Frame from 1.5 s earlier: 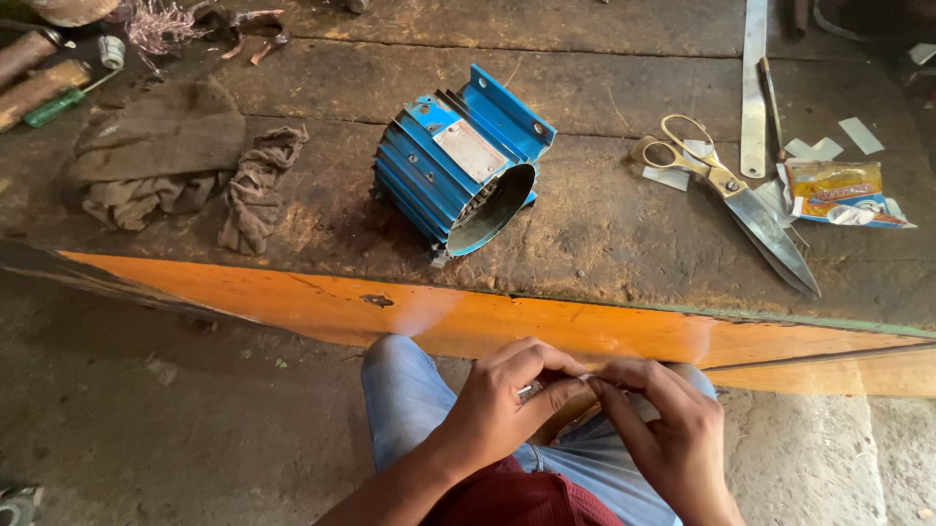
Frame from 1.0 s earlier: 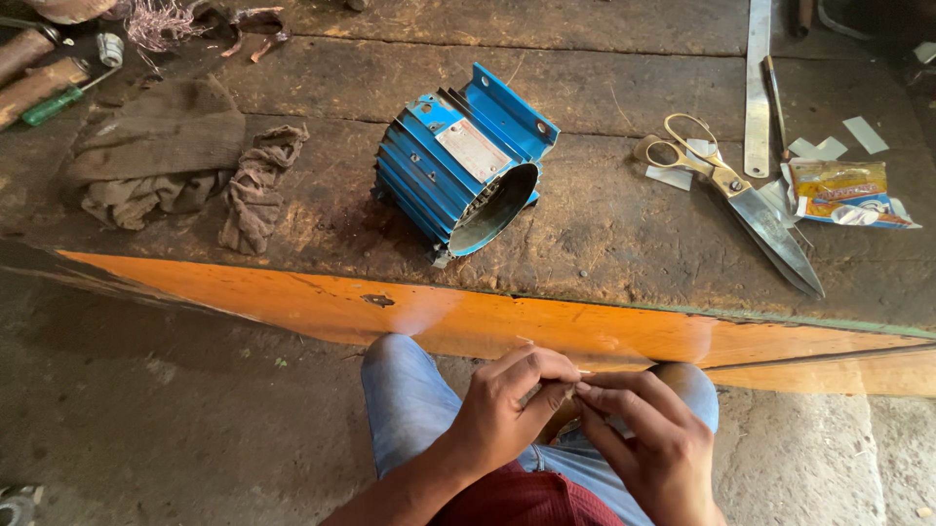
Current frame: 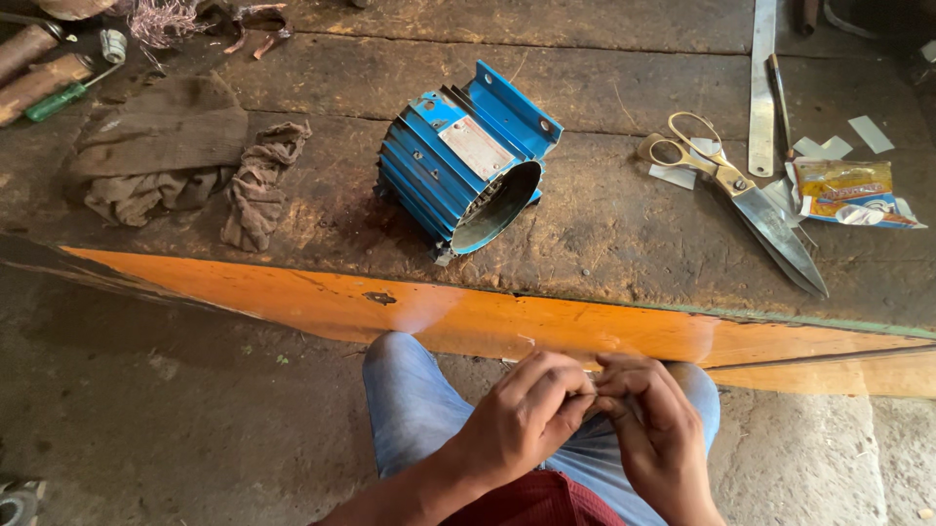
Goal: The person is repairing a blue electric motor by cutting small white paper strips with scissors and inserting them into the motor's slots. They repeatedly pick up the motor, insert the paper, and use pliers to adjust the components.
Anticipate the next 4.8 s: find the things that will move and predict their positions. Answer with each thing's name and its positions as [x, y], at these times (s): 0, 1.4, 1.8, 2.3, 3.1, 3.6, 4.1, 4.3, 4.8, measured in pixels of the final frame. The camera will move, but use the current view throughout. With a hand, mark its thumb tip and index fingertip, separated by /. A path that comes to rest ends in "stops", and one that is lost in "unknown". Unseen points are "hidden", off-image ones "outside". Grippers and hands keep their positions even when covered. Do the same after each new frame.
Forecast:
brass-handled scissors: [736, 184] [736, 184] [736, 184] [699, 173] [652, 185] [690, 151] [716, 291] [759, 309] [736, 214]
small white paper strip: [592, 384] [604, 385] [619, 370] [607, 293] [591, 192] [616, 230] [645, 275] [646, 297] [622, 253]
left hand: [587, 403]/[582, 388] [591, 384]/[591, 372] [611, 371]/[604, 355] [614, 193]/[612, 185] [592, 245]/[606, 211] [610, 217]/[626, 206] [638, 305]/[639, 296] [633, 332]/[623, 287] [617, 196]/[616, 198]
right hand: [604, 398]/[609, 392] [605, 403]/[615, 386] [629, 379]/[640, 363] [686, 177]/[710, 130] [650, 206]/[666, 189] [666, 179]/[688, 181] [677, 277]/[658, 264] [671, 298]/[677, 281] [695, 219]/[730, 203]

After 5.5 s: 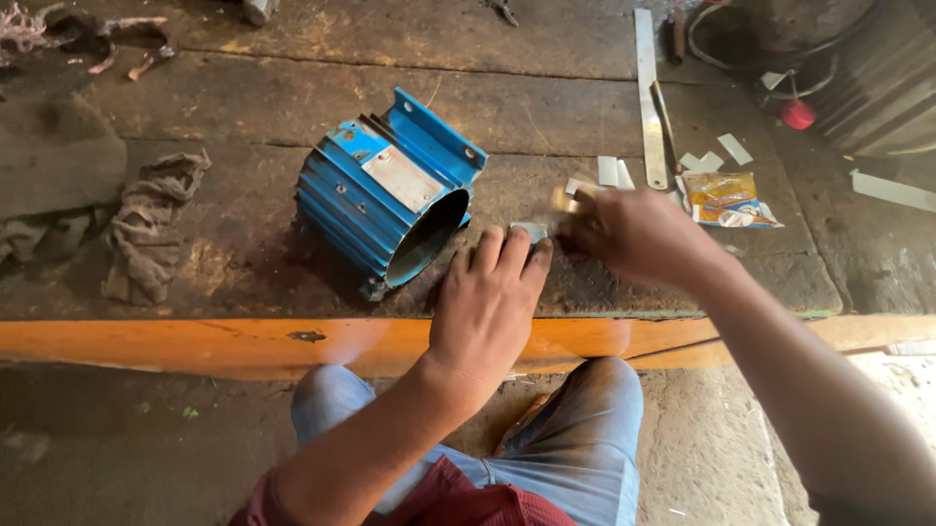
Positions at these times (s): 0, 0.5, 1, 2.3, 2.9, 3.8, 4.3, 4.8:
blue electric motor housing: [388, 191] [388, 191] [388, 191] [399, 201] [481, 197] [404, 167] [415, 217] [435, 231]
brass-handled scissors: [576, 207] [567, 215] [572, 182] [606, 206] stops
small white paper strip: [528, 231] [522, 225] hidden [576, 315] [582, 319] [589, 316] [474, 252] hidden
left hand: [525, 275]/[541, 245] [525, 276]/[537, 244] [535, 257]/[541, 250] [374, 232]/[312, 169] [526, 168]/[537, 101] [294, 75]/[315, 144] [348, 151]/[355, 114] [468, 169]/[453, 165]
right hand: [566, 230]/[586, 217] [564, 232]/[581, 223] [569, 205]/[583, 179] [576, 320]/[593, 304] [578, 333]/[595, 313] [580, 330]/[603, 301] [476, 264]/[483, 243] [464, 246]/[468, 235]

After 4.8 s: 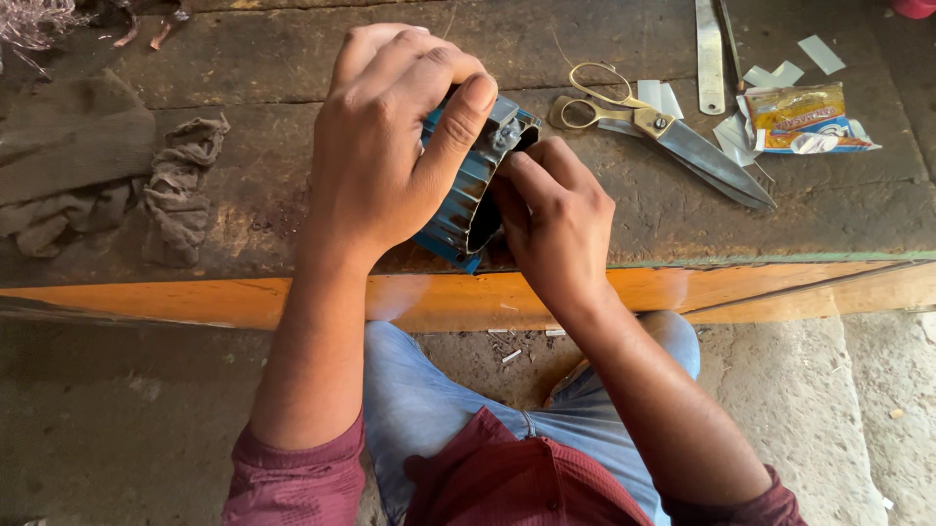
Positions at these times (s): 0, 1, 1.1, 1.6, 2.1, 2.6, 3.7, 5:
blue electric motor housing: [461, 168] [460, 174] [461, 172] [472, 169] [491, 164] [443, 157] stops
left hand: [484, 88]/[472, 87] [484, 99]/[468, 89] [486, 100]/[470, 88] [482, 102]/[473, 95] [488, 104]/[479, 95] [403, 126]/[412, 126] [275, 129]/[282, 114] [64, 114]/[22, 94]
right hand: [497, 183]/[500, 171] [495, 191]/[505, 175] [496, 188]/[501, 175] [497, 177]/[497, 162] [489, 177]/[494, 159] [505, 174]/[515, 161] [707, 147]/[720, 156] [802, 187]/[803, 185]

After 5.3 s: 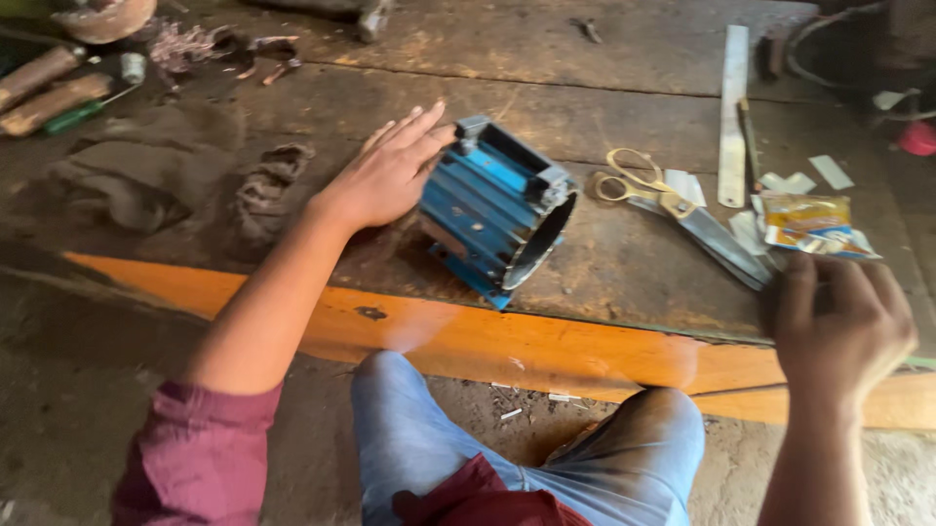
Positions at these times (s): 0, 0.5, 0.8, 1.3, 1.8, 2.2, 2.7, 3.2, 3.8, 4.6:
blue electric motor housing: [497, 209] [497, 209] [512, 235] [476, 229] [471, 232] [471, 231] [477, 213] [489, 207] [482, 212] [466, 213]
left hand: [439, 167]/[451, 132] [493, 113]/[504, 83] [553, 188]/[549, 156] [481, 177]/[519, 179] [470, 170]/[512, 174] [468, 171]/[515, 170] [453, 161]/[483, 145] [424, 164]/[475, 121] [419, 158]/[484, 136] [408, 169]/[462, 151]
right hand: [811, 274]/[811, 282] [792, 267]/[793, 281] [797, 267]/[793, 278] [812, 278]/[810, 284] [838, 278]/[825, 281] [859, 274]/[845, 275] [858, 276]/[843, 278] [879, 276]/[855, 282] [891, 282]/[853, 297] [927, 282]/[899, 271]

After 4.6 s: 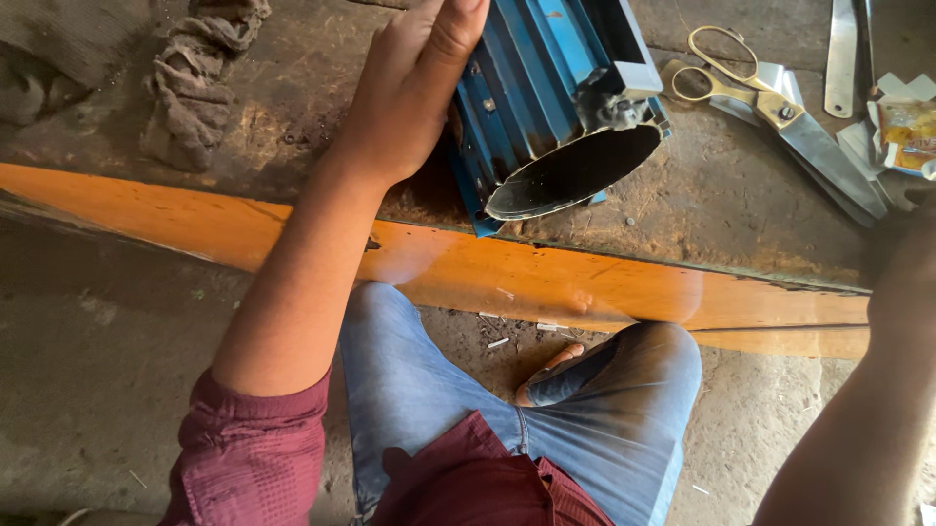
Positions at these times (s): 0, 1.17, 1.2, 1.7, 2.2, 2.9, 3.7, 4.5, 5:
green-handled pliers: hidden hidden hidden hidden outside [661, 350] [634, 268] [619, 267] [886, 311]
right hand: [925, 220]/[895, 208] [935, 214]/[896, 208] [935, 213]/[894, 207] outside/[896, 202] outside/[885, 273] [676, 423]/[632, 383] [683, 319]/[628, 305] [663, 324]/[615, 319] [871, 398]/[844, 370]

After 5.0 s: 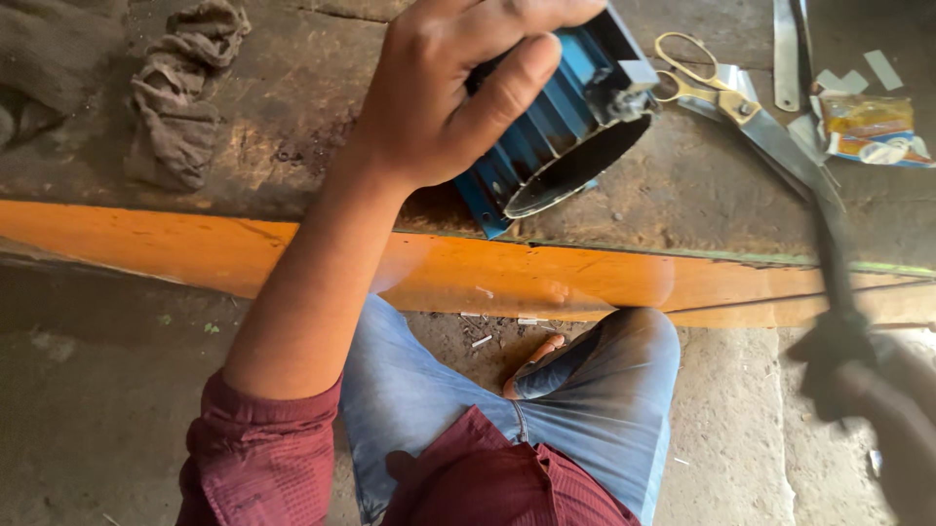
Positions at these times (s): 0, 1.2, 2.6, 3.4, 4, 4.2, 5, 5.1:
blue electric motor housing: [559, 124] [537, 99] stops
green-handled pliers: [837, 292] outside hidden hidden hidden hidden hidden hidden
small white paper strip: hidden [778, 179] [590, 375] [591, 365] [589, 344] [589, 347] [594, 364] [601, 357]
left hand: [541, 51]/[583, 13] [589, 382]/[615, 361] [589, 371]/[591, 366] [604, 371]/[589, 360] [593, 355]/[599, 341] [588, 363]/[585, 340] [595, 367]/[594, 360] [598, 364]/[596, 354]
right hand: [827, 371]/[802, 348] [768, 200]/[773, 190] [589, 384]/[599, 376] [588, 369]/[592, 354] [587, 354]/[590, 338] [595, 356]/[604, 340] [598, 372]/[607, 364] [596, 362]/[609, 353]

